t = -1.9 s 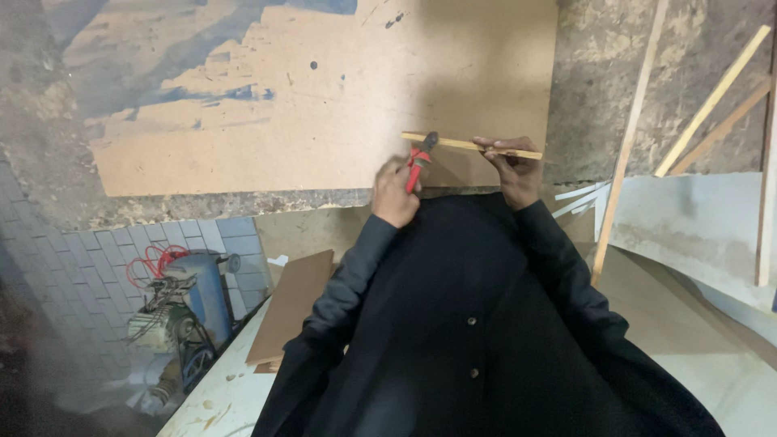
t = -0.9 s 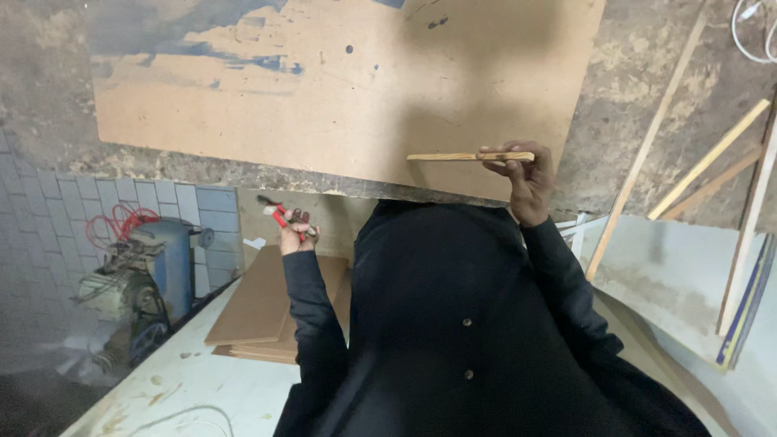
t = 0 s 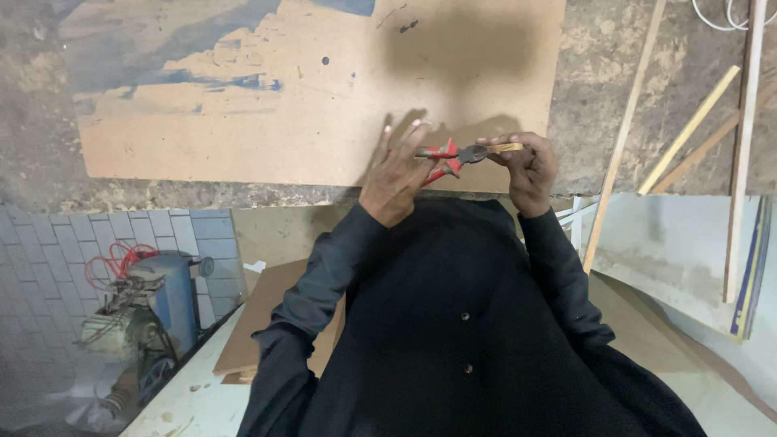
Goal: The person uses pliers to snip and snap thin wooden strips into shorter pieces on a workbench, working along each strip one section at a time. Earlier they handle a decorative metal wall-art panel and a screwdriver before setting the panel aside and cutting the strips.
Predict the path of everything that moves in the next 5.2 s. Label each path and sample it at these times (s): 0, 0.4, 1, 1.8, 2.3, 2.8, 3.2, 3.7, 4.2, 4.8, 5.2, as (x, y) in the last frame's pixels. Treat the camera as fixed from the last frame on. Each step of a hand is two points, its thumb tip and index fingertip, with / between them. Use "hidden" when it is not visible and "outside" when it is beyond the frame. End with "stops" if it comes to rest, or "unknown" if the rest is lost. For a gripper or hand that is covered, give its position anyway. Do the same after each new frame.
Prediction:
red-handled cutting pliers: (443, 159) (435, 153) (434, 145) (439, 147) (436, 147) (436, 153) (449, 120) (442, 139) (435, 160) (386, 127) (402, 121)
short pale wooden strip with a knot: (498, 149) (498, 144) (497, 142) (499, 148) (496, 147) (471, 144) (489, 105) (480, 110) (469, 126) (501, 117) (490, 120)
left hand: (410, 176)/(441, 156) (405, 171)/(434, 149) (413, 152)/(429, 140) (421, 154)/(423, 149) (411, 160)/(406, 158) (412, 174)/(421, 152) (429, 156)/(443, 117) (408, 195)/(451, 161) (399, 212)/(446, 186) (371, 141)/(376, 99) (388, 142)/(396, 124)
right hand: (505, 149)/(513, 138) (504, 147)/(514, 135) (504, 143)/(512, 132) (501, 149)/(508, 137) (502, 145)/(507, 135) (487, 141)/(495, 117) (488, 128)/(475, 136) (493, 122)/(468, 119) (484, 134)/(471, 158) (513, 109)/(495, 136) (507, 126)/(480, 141)

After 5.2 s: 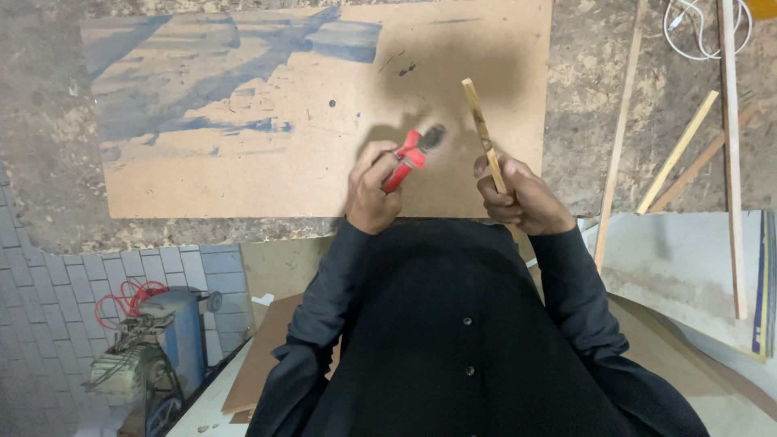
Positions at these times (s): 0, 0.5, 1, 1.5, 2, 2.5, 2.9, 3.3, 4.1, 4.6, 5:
red-handled cutting pliers: (408, 157) (404, 154) (403, 149) (390, 144) (401, 152) (406, 156) (392, 163) (246, 228) (313, 194) (383, 180) (384, 178)
short pale wooden strip with a knot: (490, 153) (487, 161) (483, 172) (492, 166) (485, 165) (473, 165) (486, 162) (517, 152) (523, 170) (468, 175) (468, 176)
left hand: (395, 176)/(402, 160) (396, 161)/(399, 154) (392, 164)/(391, 154) (372, 163)/(383, 151) (369, 178)/(392, 158) (392, 167)/(390, 164) (383, 197)/(399, 177) (262, 217)/(261, 212) (318, 208)/(314, 191) (369, 190)/(371, 181) (367, 188)/(372, 182)
right hand: (507, 158)/(482, 173) (494, 174)/(481, 163) (489, 180)/(486, 168) (494, 173)/(491, 164) (486, 173)/(487, 169) (475, 176)/(476, 163) (485, 172)/(485, 167) (518, 169)/(529, 135) (531, 189)/(525, 155) (479, 198)/(469, 158) (475, 198)/(472, 159)

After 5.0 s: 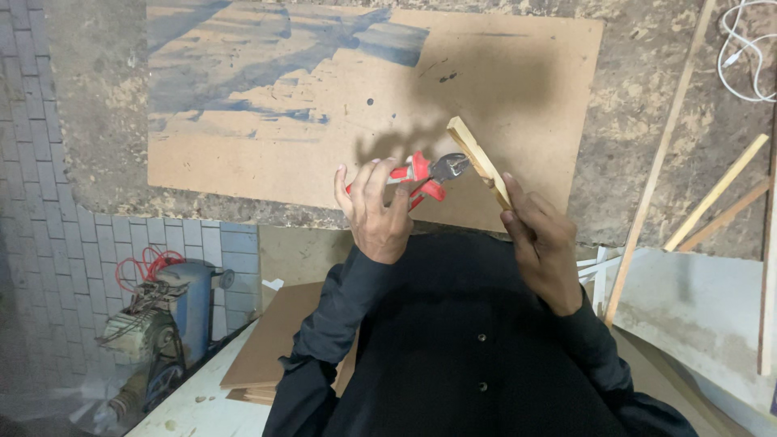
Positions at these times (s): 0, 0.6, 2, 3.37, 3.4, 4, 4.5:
red-handled cutting pliers: (416, 181) (417, 175) (417, 173) (306, 246) (304, 245) (312, 242) (328, 249)
short pale wooden strip with a knot: (500, 189) (504, 188) (501, 192) (472, 172) (471, 173) (461, 174) (334, 190)
left hand: (398, 188)/(404, 183) (402, 181)/(404, 177) (401, 181)/(403, 171) (315, 261)/(297, 234) (315, 261)/(297, 235) (322, 246)/(310, 230) (343, 262)/(331, 253)
right hand: (503, 212)/(506, 173) (508, 210)/(511, 171) (501, 210)/(506, 173) (480, 193)/(474, 161) (478, 192)/(471, 161) (469, 191)/(461, 161) (344, 228)/(330, 201)

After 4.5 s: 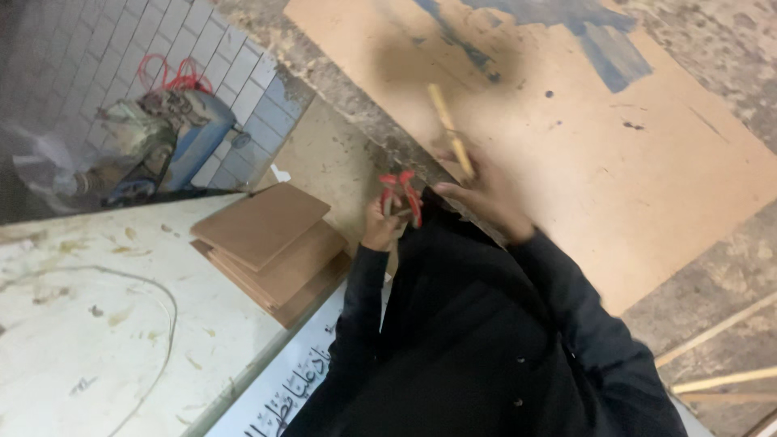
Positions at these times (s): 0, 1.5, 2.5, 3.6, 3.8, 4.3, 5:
red-handled cutting pliers: (398, 194) (469, 192) (465, 182) (461, 184) (464, 179) (474, 157) (488, 158)
short pale wooden strip with a knot: (461, 153) (529, 222) stops
left hand: (402, 215)/(399, 200) (457, 204)/(465, 196) (452, 189)/(459, 182) (451, 191)/(450, 184) (453, 186)/(462, 176) (463, 160)/(469, 156) (472, 156)/(484, 149)
right hand: (443, 192)/(450, 159) (525, 229)/(528, 217) (521, 230)/(522, 216) (519, 231)/(522, 218) (526, 231)/(523, 217) (522, 223)/(518, 207) (520, 225)/(517, 208)

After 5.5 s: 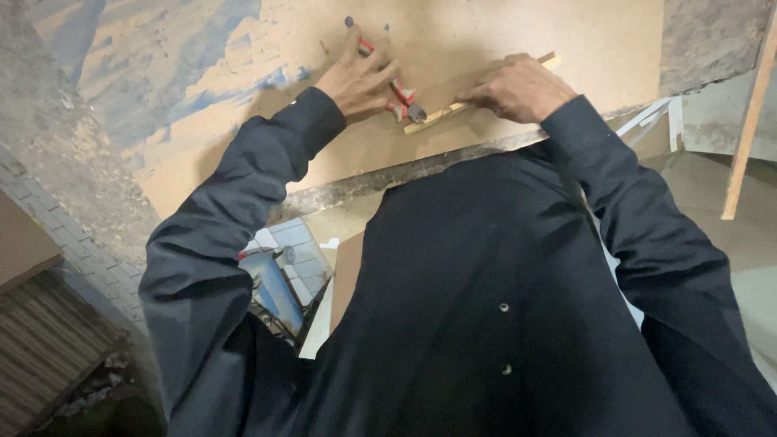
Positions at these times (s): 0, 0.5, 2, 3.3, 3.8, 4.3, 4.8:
red-handled cutting pliers: (392, 92) (391, 96) (378, 104) (371, 125) (374, 111) (371, 122) (372, 117)
left hand: (384, 109)/(374, 94) (382, 111)/(371, 101) (373, 110)/(366, 97) (369, 135)/(360, 131) (366, 121)/(357, 114) (363, 132)/(356, 126) (368, 125)/(357, 113)

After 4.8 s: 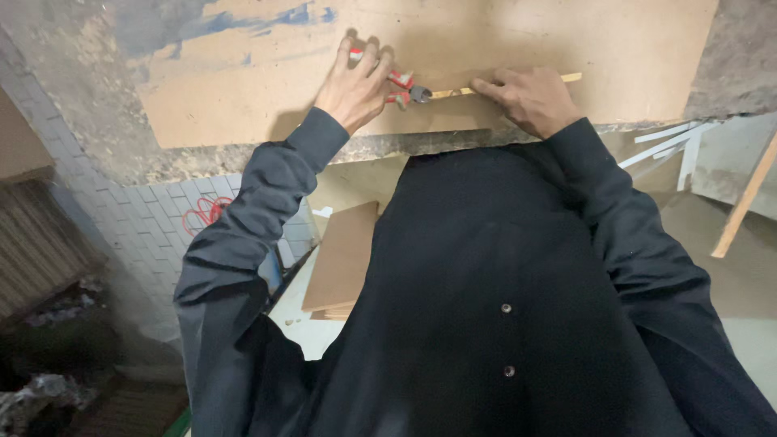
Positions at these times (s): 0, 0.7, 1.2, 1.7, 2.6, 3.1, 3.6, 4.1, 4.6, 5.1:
red-handled cutting pliers: (390, 83) (390, 84) (390, 80) (394, 69) (381, 105) (391, 125) (390, 131) (394, 130) (434, 140) (387, 121)
short pale wooden strip with a knot: (499, 87) (499, 90) (499, 90) (493, 92) (490, 110) (483, 114) stops
left hand: (383, 90)/(375, 74) (374, 93)/(368, 84) (378, 94)/(371, 80) (380, 70)/(374, 54) (374, 116)/(376, 108) (386, 140)/(383, 137) (385, 149)/(381, 144) (387, 160)/(389, 139) (424, 163)/(421, 146) (396, 157)/(386, 128)
right hand: (500, 96)/(476, 79) (497, 99)/(473, 81) (498, 98)/(473, 82) (494, 100)/(471, 83) (493, 118)/(474, 98) (489, 123)/(469, 103) (478, 128)/(459, 104) (480, 124)/(464, 105) (479, 128)/(471, 115) (475, 123)/(478, 122)

